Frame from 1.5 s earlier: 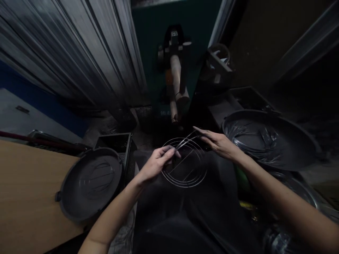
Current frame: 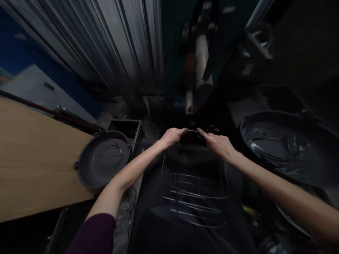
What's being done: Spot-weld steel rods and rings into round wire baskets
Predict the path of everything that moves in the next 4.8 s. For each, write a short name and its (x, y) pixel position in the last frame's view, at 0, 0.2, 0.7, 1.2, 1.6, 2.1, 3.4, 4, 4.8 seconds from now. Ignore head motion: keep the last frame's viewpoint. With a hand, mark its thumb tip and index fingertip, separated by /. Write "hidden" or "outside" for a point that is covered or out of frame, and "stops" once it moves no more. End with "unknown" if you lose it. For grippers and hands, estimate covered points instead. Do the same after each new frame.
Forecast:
round wire basket with loop handles: (195, 189) (195, 183) (196, 175) (196, 173) (197, 172) (192, 171) (179, 136) (182, 129) (174, 123)
left hand: (187, 134)/(190, 131) (185, 126)/(190, 122) (186, 116)/(187, 114) (188, 114)/(188, 114) (187, 113)/(188, 115) (182, 113)/(182, 117) (156, 135)/(159, 144) (163, 124)/(166, 127) (157, 121)/(161, 125)
right hand: (209, 139)/(198, 129) (211, 130)/(198, 121) (207, 119)/(198, 113) (205, 117)/(200, 113) (206, 116)/(205, 117) (202, 114)/(203, 119) (296, 194)/(300, 194) (288, 177)/(284, 177) (195, 121)/(197, 123)

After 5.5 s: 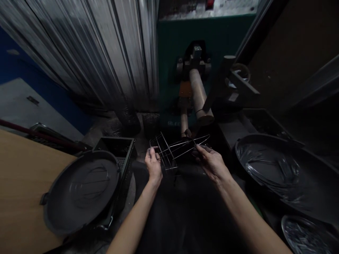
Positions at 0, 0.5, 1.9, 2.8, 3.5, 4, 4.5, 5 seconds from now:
round wire basket with loop handles: (171, 150) (171, 152) (175, 176) (175, 161) (179, 162) (170, 159) (171, 155) (169, 152)
left hand: (152, 146)/(157, 149) (153, 144)/(157, 146) (150, 161)/(158, 165) (158, 156)/(161, 156) (160, 156)/(162, 157) (155, 154)/(156, 155) (155, 150)/(157, 150) (151, 148)/(154, 149)
right hand: (195, 145)/(197, 146) (194, 142)/(196, 142) (185, 188)/(183, 187) (300, 235)/(311, 248) (215, 162)/(207, 160) (306, 231)/(305, 231) (319, 236)/outside (202, 151)/(204, 153)

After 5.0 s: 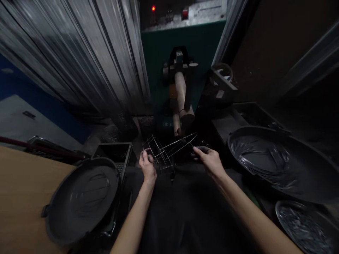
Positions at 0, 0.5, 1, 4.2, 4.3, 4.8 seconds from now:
round wire basket frame: (90, 194) (90, 194) (90, 194) (175, 178) (183, 187) (185, 190)
left hand: (145, 150)/(149, 150) (144, 150)/(149, 151) (144, 147)/(148, 148) (159, 164)/(159, 168) (173, 168)/(171, 172) (176, 174)/(175, 179)
right hand: (192, 148)/(195, 150) (185, 143)/(188, 143) (184, 141)/(188, 141) (229, 191)/(224, 185) (244, 188)/(237, 183) (263, 175)/(258, 171)

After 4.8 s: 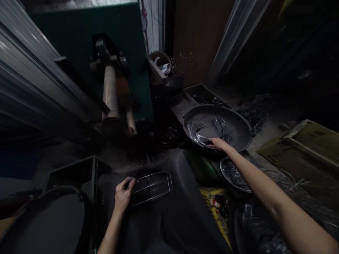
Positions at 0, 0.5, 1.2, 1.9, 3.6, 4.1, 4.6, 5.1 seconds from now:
round wire basket frame: (151, 188) (154, 197) (146, 198) (140, 158) (135, 153) (135, 153) (135, 153) (141, 154)
U-shaped steel rod: (204, 139) (213, 124) (136, 153) (132, 140) hidden hidden hidden hidden
U-shaped steel rod: hidden hidden hidden hidden (204, 138) (210, 116) (155, 138) (140, 131)
left hand: (135, 179)/(137, 184) (146, 180)/(153, 169) (145, 213)/(134, 179) (135, 164)/(115, 148) (111, 186)/(91, 177) (188, 162)/(192, 153) (161, 157)/(169, 160) (126, 156)/(110, 135)
right hand: (209, 146)/(206, 144) (212, 114)/(211, 119) (138, 166)/(143, 165) (124, 134)/(130, 132) (205, 143)/(207, 142) (211, 116)/(214, 120) (152, 126)/(155, 131) (133, 121)/(138, 121)

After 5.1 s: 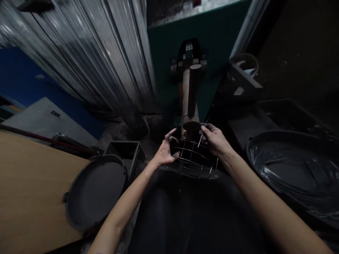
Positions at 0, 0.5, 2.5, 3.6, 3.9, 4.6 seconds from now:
round wire basket frame: (194, 159) (185, 155) (192, 203) (195, 200) (197, 197) (189, 206)
U-shaped steel rod: (201, 136) (191, 138) (211, 172) (198, 156) (194, 158) (203, 170)
left hand: (179, 155)/(171, 130) (173, 151)/(161, 132) (221, 211)/(216, 184) (218, 174)/(201, 157) (207, 171)/(198, 166) (188, 167)/(198, 165)
right hand: (199, 123)/(201, 125) (189, 123)/(194, 128) (198, 160)/(195, 158) (192, 142)/(190, 146) (196, 143)/(195, 145) (210, 184)/(204, 180)

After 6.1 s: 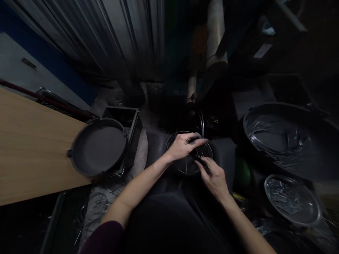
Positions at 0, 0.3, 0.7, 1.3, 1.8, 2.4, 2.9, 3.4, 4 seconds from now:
round wire basket frame: (190, 153) (188, 151) (192, 152) (196, 122) (195, 113) (195, 110) (194, 110) (194, 111) (190, 110)
U-shaped steel rod: (201, 123) (201, 125) (203, 117) (210, 94) (206, 93) (204, 96) (201, 100) (205, 94) (201, 92)
left hand: (206, 141)/(203, 146) (206, 135)/(203, 143) (181, 162)/(187, 149) (188, 128)/(190, 112) (189, 120)/(186, 102) (189, 116)/(187, 97) (189, 113)/(188, 95) (182, 113)/(177, 96) (180, 111)/(176, 99)
right hand: (199, 162)/(196, 160) (191, 166)/(186, 165) (197, 133)/(199, 134) (204, 95)/(207, 98) (202, 89)/(209, 91) (202, 87)/(207, 88) (197, 88)/(205, 89) (201, 81)/(209, 85) (198, 80)/(204, 81)

